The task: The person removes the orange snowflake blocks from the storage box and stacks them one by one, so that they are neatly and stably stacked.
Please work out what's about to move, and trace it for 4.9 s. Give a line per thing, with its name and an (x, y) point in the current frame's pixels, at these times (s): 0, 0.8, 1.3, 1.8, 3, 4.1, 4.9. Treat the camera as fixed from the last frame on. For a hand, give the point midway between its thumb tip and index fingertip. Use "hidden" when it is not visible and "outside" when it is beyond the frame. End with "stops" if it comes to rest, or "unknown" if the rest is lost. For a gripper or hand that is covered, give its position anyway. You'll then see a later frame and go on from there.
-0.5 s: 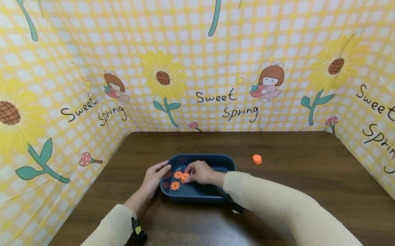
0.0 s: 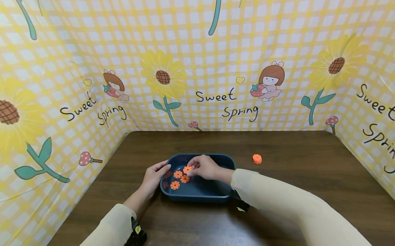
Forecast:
orange snowflake block: (188, 170) (207, 161) (225, 151) (249, 147) (257, 156) stops
right hand: (181, 170) (201, 160) (218, 151) (241, 148) (251, 155) (250, 157) (251, 153)

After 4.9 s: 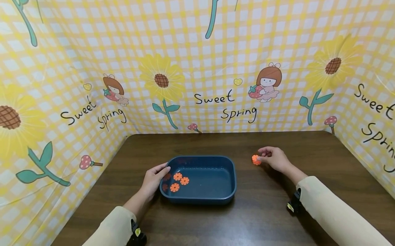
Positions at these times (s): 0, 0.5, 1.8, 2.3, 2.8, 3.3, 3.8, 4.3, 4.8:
right hand: (250, 154) (241, 148) (184, 162) (176, 169) (176, 178) (176, 181) (176, 182) (176, 182) (176, 178)

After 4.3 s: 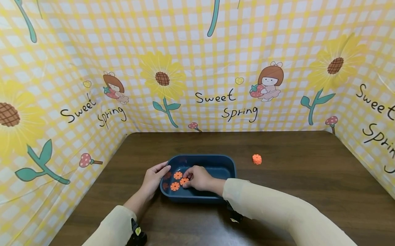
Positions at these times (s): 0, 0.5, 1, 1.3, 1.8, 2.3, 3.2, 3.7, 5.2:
orange snowflake block: (184, 182) (184, 178) (191, 171) (198, 165) (213, 152) (233, 146) (256, 150) (258, 154) (257, 157)
right hand: (176, 181) (177, 177) (183, 170) (190, 165) (206, 153) (225, 147) (248, 150) (251, 154) (249, 157)

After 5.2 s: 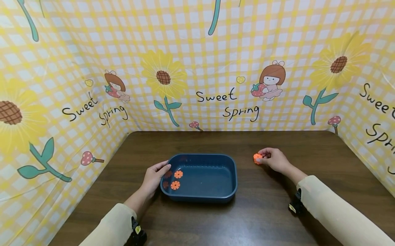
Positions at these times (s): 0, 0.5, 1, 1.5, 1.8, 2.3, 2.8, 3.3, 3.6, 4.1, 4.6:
right hand: (250, 156) (250, 156) (248, 148) (237, 145) (226, 144) (203, 149) (185, 159) (174, 165) (170, 171) (166, 180) (167, 183)

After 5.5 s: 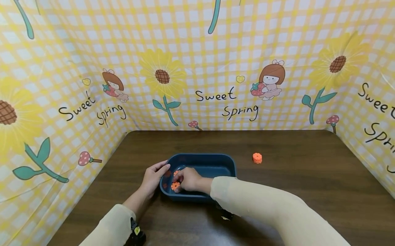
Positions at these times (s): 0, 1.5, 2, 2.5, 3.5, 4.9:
orange snowflake block: (175, 186) (177, 187) (176, 186) (177, 187) (179, 181) (206, 155)
right hand: (167, 185) (169, 187) (169, 186) (169, 187) (173, 178) (199, 151)

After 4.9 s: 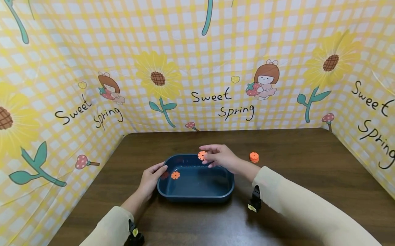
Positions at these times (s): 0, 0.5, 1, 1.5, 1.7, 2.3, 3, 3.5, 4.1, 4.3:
orange snowflake block: (202, 156) (216, 149) (236, 147) (251, 147) (255, 147) (255, 152) stops
right hand: (195, 151) (209, 148) (228, 146) (243, 146) (247, 147) (247, 151) stops

